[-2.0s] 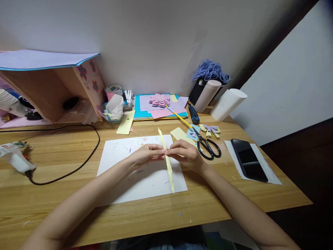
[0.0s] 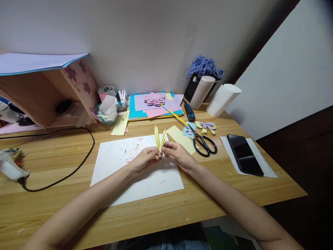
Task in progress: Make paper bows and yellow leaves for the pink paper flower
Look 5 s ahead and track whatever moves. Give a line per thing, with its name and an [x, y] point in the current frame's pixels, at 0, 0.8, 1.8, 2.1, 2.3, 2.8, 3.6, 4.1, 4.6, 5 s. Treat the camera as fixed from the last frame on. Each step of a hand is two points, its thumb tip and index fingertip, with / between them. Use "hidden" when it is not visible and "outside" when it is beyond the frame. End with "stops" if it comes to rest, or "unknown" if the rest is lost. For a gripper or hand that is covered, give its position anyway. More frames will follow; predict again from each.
left hand: [159, 149]/[159, 157] [158, 150]/[157, 160] [161, 149]/[159, 145] [159, 146]/[159, 144] [160, 146]/[159, 144] [162, 148]/[160, 148] stops
right hand: [162, 149]/[160, 150] [160, 150]/[162, 149] [162, 147]/[161, 144] [163, 145]/[161, 144] [162, 146]/[160, 148] [164, 143]/[166, 144] [164, 145]/[167, 137] [166, 141]/[167, 140] stops

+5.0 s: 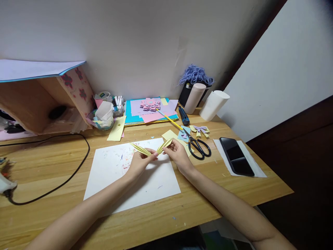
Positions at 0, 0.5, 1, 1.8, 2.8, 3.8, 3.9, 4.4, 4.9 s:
yellow pleated paper leaves: [156, 152] [156, 154] [156, 153] [155, 153] [155, 153] [166, 138] [168, 134] [141, 107] [117, 104]
pink paper flower with yellow stem: [152, 106] [152, 106] [152, 106] [152, 106] [152, 106] [152, 106] [152, 106] [150, 106] [155, 87]
left hand: [159, 153]/[157, 154] [160, 155]/[157, 155] [160, 155]/[157, 154] [159, 157]/[156, 153] [146, 146]/[146, 150] [164, 134]/[162, 133] [169, 135]/[167, 134] [145, 108]/[144, 114] [121, 103]/[123, 110]
right hand: [162, 147]/[165, 146] [163, 146]/[164, 147] [163, 146]/[165, 147] [157, 152]/[157, 151] [154, 156]/[157, 157] [165, 139]/[165, 140] [167, 136]/[165, 136] [162, 118]/[162, 114] [159, 116]/[159, 121]

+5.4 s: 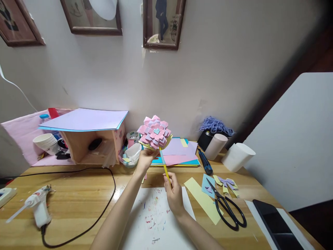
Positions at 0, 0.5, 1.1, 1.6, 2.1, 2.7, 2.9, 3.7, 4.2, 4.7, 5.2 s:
yellow pleated paper leaves: [151, 149] [168, 147] [160, 149] [160, 149] [161, 150] [162, 150] [161, 150] [156, 150] [157, 150] [156, 151] [156, 153]
pink paper flower with yellow stem: [156, 135] [160, 135] [160, 137] [161, 137] [162, 137] [163, 138] [162, 138] [161, 139] [161, 139] [159, 140] [159, 143]
left hand: [161, 151]/[159, 153] [164, 153]/[165, 153] [164, 152]/[164, 151] [164, 153]/[165, 152] [165, 154]/[166, 153] [166, 154]/[167, 153] [165, 153]/[166, 153] [165, 153]/[166, 154] [166, 153]/[166, 153] [164, 153]/[165, 155] [163, 155]/[164, 157]
right hand: [166, 179]/[164, 177] [169, 179]/[167, 176] [168, 180]/[167, 177] [169, 179]/[167, 177] [170, 179]/[167, 176] [170, 179]/[168, 177] [169, 179]/[167, 177] [168, 179]/[166, 179] [168, 179]/[167, 178] [165, 180]/[163, 181] [164, 181]/[161, 185]

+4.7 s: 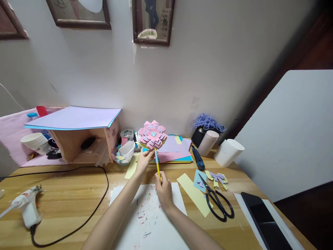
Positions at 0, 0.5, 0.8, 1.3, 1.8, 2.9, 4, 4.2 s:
yellow pleated paper leaves: [149, 148] [149, 150] [149, 150] [148, 150] hidden hidden [161, 160] [161, 166]
pink paper flower with yellow stem: [153, 138] [153, 141] [153, 141] [152, 140] [150, 140] [151, 140] [175, 133] [169, 136]
left hand: [156, 150]/[157, 152] [156, 152]/[156, 154] [155, 152]/[156, 154] [155, 152]/[156, 153] [153, 151]/[153, 152] [153, 150]/[153, 151] [157, 155]/[160, 163] [160, 163]/[167, 172]
right hand: [157, 176]/[155, 178] [156, 177]/[154, 181] [156, 177]/[154, 181] [156, 177]/[153, 181] [155, 178]/[153, 181] [156, 178]/[153, 179] [182, 182]/[171, 187] [179, 191]/[168, 199]

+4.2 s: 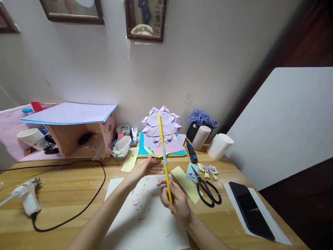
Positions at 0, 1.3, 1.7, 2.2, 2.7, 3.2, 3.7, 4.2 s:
pink paper flower with yellow stem: [161, 130] outside [17, 168] [23, 166] [27, 165] [28, 165] [30, 165] outside
white hot glue gun: [27, 194] [43, 181] [47, 184] [51, 183] [56, 180] [57, 180] [59, 180] [67, 171]
left hand: [153, 155]/[160, 163] outside/[1, 238] [31, 211]/[46, 208] [35, 210]/[50, 207] [37, 210]/[51, 206] [38, 209]/[52, 206] [39, 209]/[52, 206] outside/[12, 226]
right hand: [170, 179]/[159, 186] [51, 188]/[57, 192] [57, 192]/[65, 202] [60, 191]/[68, 203] [63, 190]/[70, 201] [63, 189]/[70, 199] [63, 191]/[70, 201] [61, 183]/[64, 182]

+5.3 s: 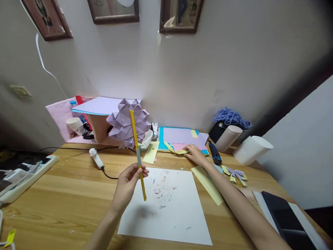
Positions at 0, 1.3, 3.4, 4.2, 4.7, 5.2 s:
yellow pleated paper leaves: [175, 151] [194, 123] [197, 130] [195, 131] [193, 132] [189, 140]
pink paper flower with yellow stem: [131, 127] [185, 109] hidden hidden hidden [165, 157]
left hand: [143, 169]/[144, 168] [185, 146]/[181, 148] unknown
right hand: [186, 155]/[184, 151] [198, 124]/[197, 122] [197, 149]/[195, 137] [199, 155]/[192, 133] [197, 146]/[190, 142] [195, 144]/[193, 137]

